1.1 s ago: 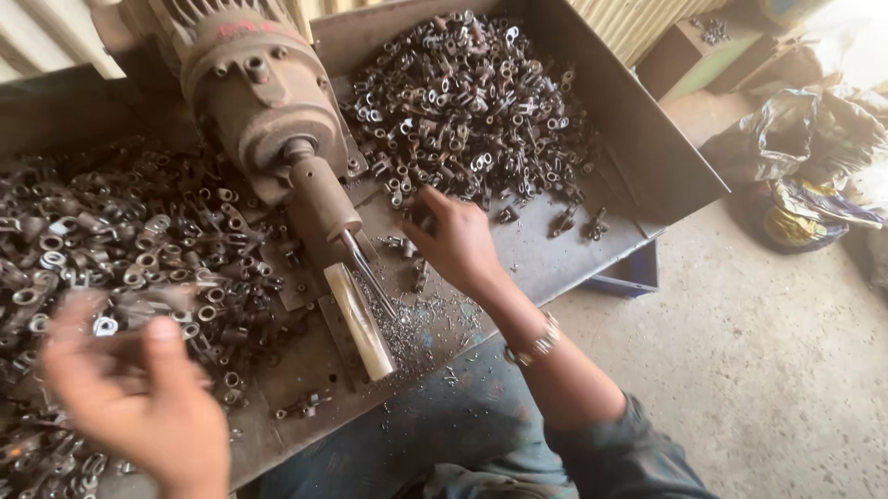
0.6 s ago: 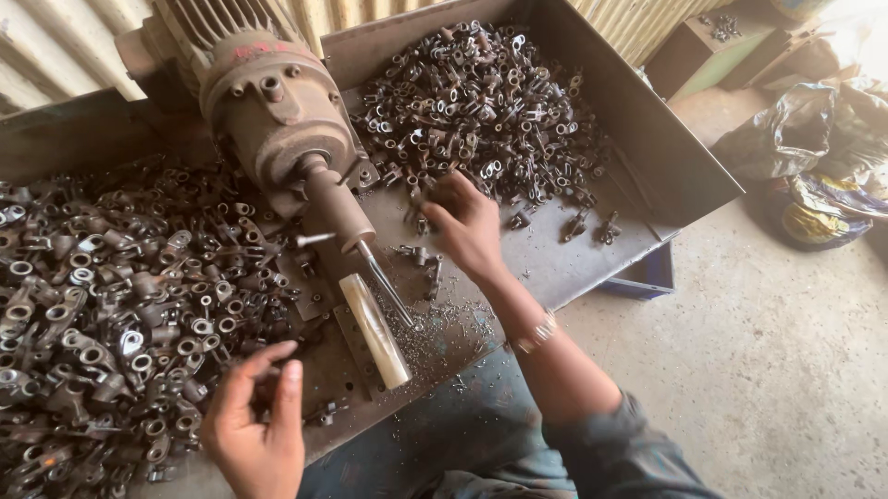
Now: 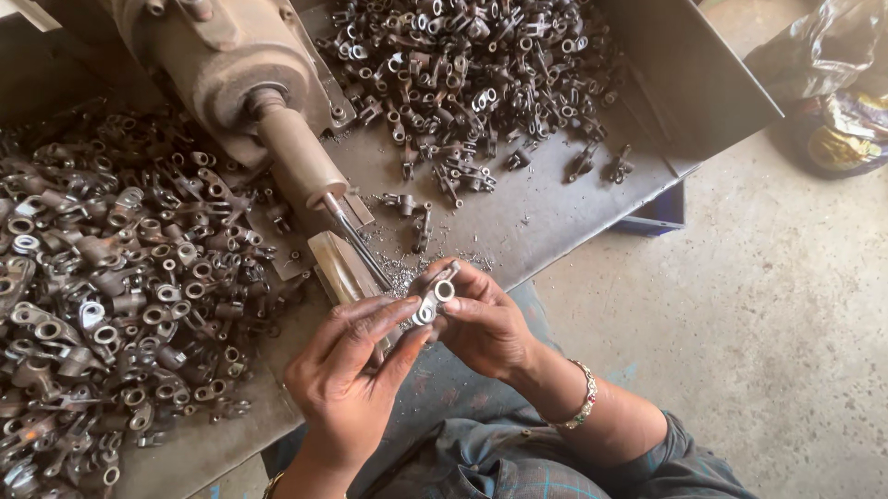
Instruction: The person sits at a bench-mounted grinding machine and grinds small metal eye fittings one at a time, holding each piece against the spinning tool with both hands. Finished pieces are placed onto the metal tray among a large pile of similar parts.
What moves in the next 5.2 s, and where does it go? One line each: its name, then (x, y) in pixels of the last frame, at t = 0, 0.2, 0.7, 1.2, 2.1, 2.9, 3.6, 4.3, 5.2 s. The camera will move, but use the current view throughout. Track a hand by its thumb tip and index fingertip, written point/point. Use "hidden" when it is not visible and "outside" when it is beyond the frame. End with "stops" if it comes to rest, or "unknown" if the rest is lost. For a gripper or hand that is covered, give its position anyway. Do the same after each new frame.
small metal eye fitting: (434, 298) (434, 302) (434, 307) (414, 318) (398, 298) (372, 244) (320, 368) (350, 355) (353, 334)
small metal eye fitting: (422, 226) (422, 226) (422, 226) (422, 226) (422, 226) (425, 221) (428, 218) (420, 303) (413, 296)
left hand: (425, 327)/(407, 297) (421, 333)/(405, 306) (418, 335)/(406, 312) (384, 329)/(382, 337) (391, 313)/(364, 308) (369, 254)/(359, 250) (290, 329)/(310, 338) (388, 323)/(384, 304) (395, 310)/(377, 303)
right hand: (449, 301)/(432, 279) (445, 305)/(425, 282) (441, 310)/(425, 274) (445, 307)/(427, 301) (419, 293)/(412, 281) (397, 233)/(401, 235) (415, 232)/(438, 201) (444, 292)/(435, 282) (437, 290)/(433, 277)

